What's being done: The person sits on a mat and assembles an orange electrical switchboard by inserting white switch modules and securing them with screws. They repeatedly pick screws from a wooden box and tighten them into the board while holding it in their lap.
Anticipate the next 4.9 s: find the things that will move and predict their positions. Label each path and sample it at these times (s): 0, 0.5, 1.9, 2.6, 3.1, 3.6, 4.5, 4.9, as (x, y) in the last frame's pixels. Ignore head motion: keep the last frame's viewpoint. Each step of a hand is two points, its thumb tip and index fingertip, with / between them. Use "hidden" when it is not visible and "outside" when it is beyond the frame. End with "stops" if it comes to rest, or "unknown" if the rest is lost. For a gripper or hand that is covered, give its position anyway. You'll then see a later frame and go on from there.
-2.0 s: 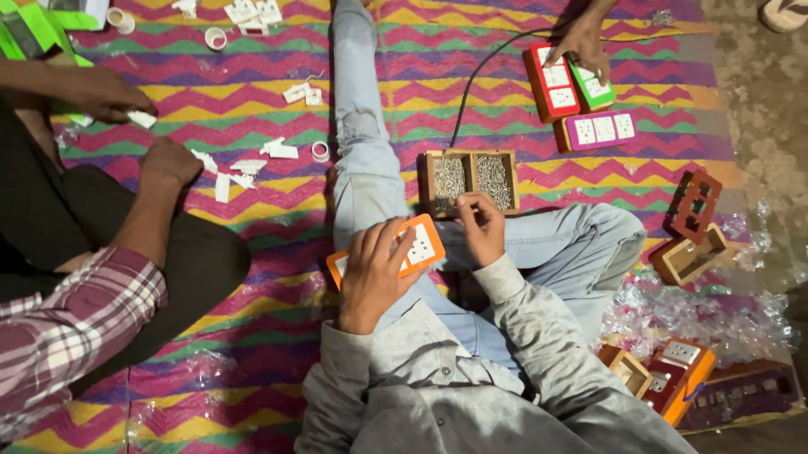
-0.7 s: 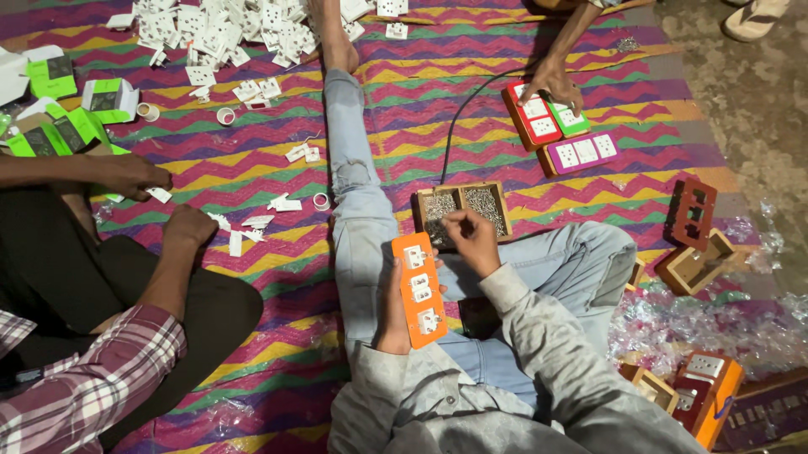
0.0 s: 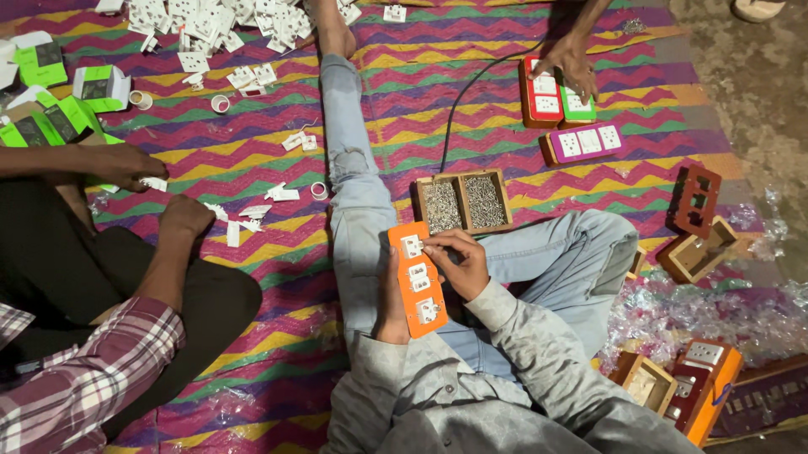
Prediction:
orange switchboard plate with white sockets: (418, 279) (420, 279) (418, 280) (417, 281) (430, 275) (434, 285) (436, 292) (436, 292)
left hand: (390, 247)/(422, 243) (393, 249)/(422, 243) (385, 256)/(421, 243) (383, 256)/(420, 245) (385, 259)/(413, 241) (421, 261)/(421, 252) (429, 266)/(426, 258) (430, 265)/(427, 257)
right hand: (430, 251)/(427, 240) (432, 248)/(429, 239) (432, 268)/(434, 243) (430, 269)/(427, 245) (445, 269)/(442, 241) (447, 253)/(442, 243) (483, 212)/(485, 208) (484, 203)/(488, 196)

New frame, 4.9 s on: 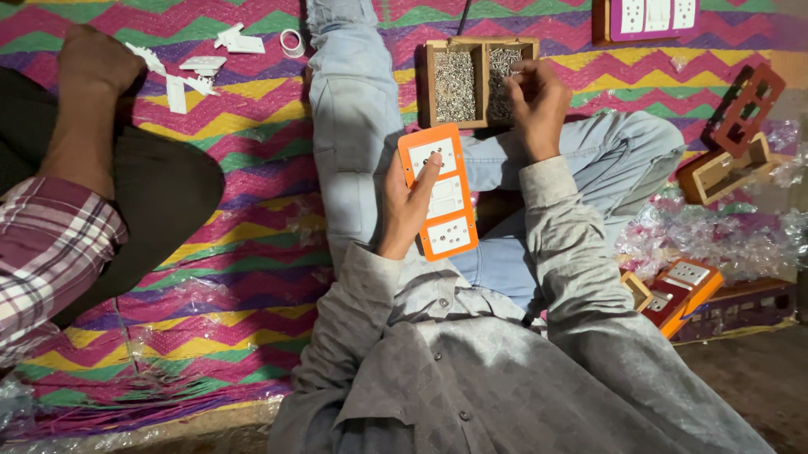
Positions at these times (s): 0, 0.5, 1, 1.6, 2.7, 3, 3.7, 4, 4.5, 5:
orange switchboard plate with white sockets: (439, 192) (439, 190) (441, 191) (442, 192) (478, 198) (505, 223) (381, 123) stops
left hand: (436, 159)/(432, 147) (437, 158)/(433, 146) (441, 161)/(434, 148) (444, 161)/(438, 147) (475, 201)/(459, 155) (491, 258)/(468, 178) (355, 148)/(423, 143) (354, 142)/(420, 138) stops
right hand: (509, 81)/(516, 72) (492, 112)/(497, 105) (459, 162)/(462, 154) (453, 155)/(459, 146) (494, 202)/(480, 190) (536, 212)/(502, 197) (454, 105)/(455, 104) (461, 108)/(457, 112) (461, 107)/(457, 103) (452, 103)/(451, 90)

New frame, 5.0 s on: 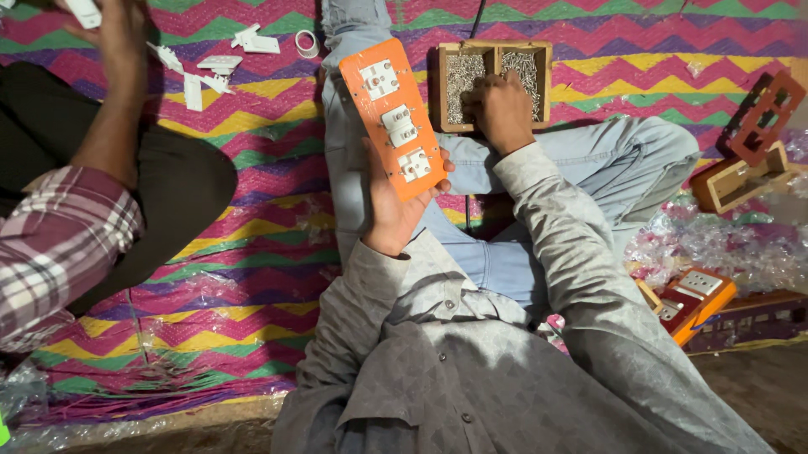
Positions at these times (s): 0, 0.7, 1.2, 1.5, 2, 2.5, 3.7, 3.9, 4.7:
orange switchboard plate with white sockets: (394, 120) (396, 122) (397, 126) (398, 125) (396, 125) (392, 128) (397, 131) (395, 133) (395, 141)
left hand: (362, 140)/(430, 137) (368, 138)/(430, 134) (370, 144)/(424, 138) (367, 144)/(426, 137) (376, 144)/(420, 139) (370, 145)/(413, 133) (365, 146)/(422, 135) (365, 146)/(427, 141) (368, 161)/(410, 139)
right hand: (464, 104)/(463, 91) (468, 94)/(470, 89) (450, 160)/(446, 143) (441, 163)/(438, 147) (442, 163)/(441, 152) (438, 173)/(431, 155) (437, 173)/(440, 168) (439, 176)/(434, 160) (417, 206)/(417, 160)

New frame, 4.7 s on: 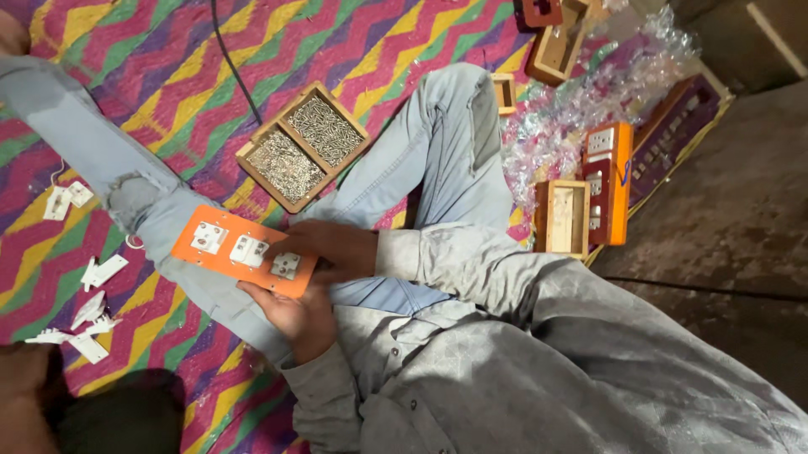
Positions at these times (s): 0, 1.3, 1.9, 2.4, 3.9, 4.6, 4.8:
orange switchboard plate with white sockets: (245, 251) (510, 96) (495, 92) (480, 53) (252, 43) stops
orange-sided wooden base box: (502, 93) (502, 93) (504, 82) (458, 63) (266, 67) stops
red-brown faceplate with cutouts: (542, 10) (542, 10) (542, 10) (542, 10) (542, 10) (533, 18) (514, 39)
open wooden base box: (559, 42) (559, 42) (559, 42) (559, 42) (559, 42) (572, 26) (561, 45)
left hand: (237, 285)/(259, 237) (245, 284)/(291, 262) (250, 285)/(293, 263) (254, 283)/(295, 265) (263, 282)/(299, 267) stops
right hand: (302, 287)/(268, 256) (522, 80)/(530, 114) (487, 97)/(508, 57) (480, 68)/(501, 48) unknown

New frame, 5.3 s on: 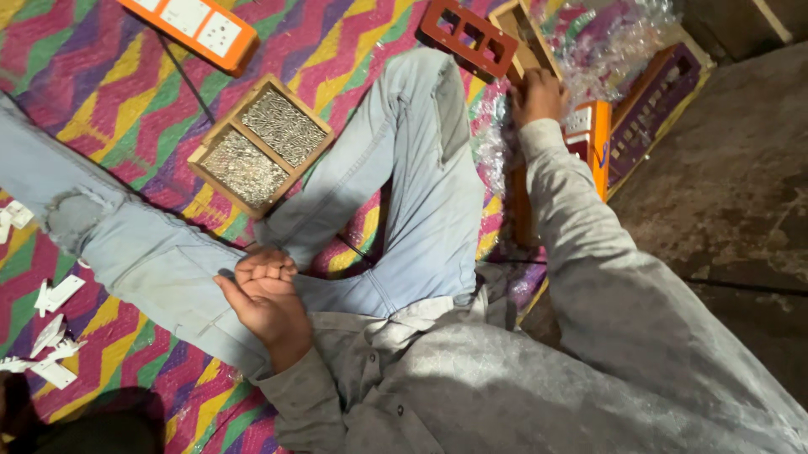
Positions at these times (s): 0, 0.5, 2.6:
open wooden base box: (526, 42) (550, 37) hidden
left hand: (215, 282)/(261, 259) (210, 285)/(255, 262) (189, 306)/(236, 274)
right hand: (511, 76)/(525, 57) (490, 47)/(494, 36) (466, 129)/(493, 99)

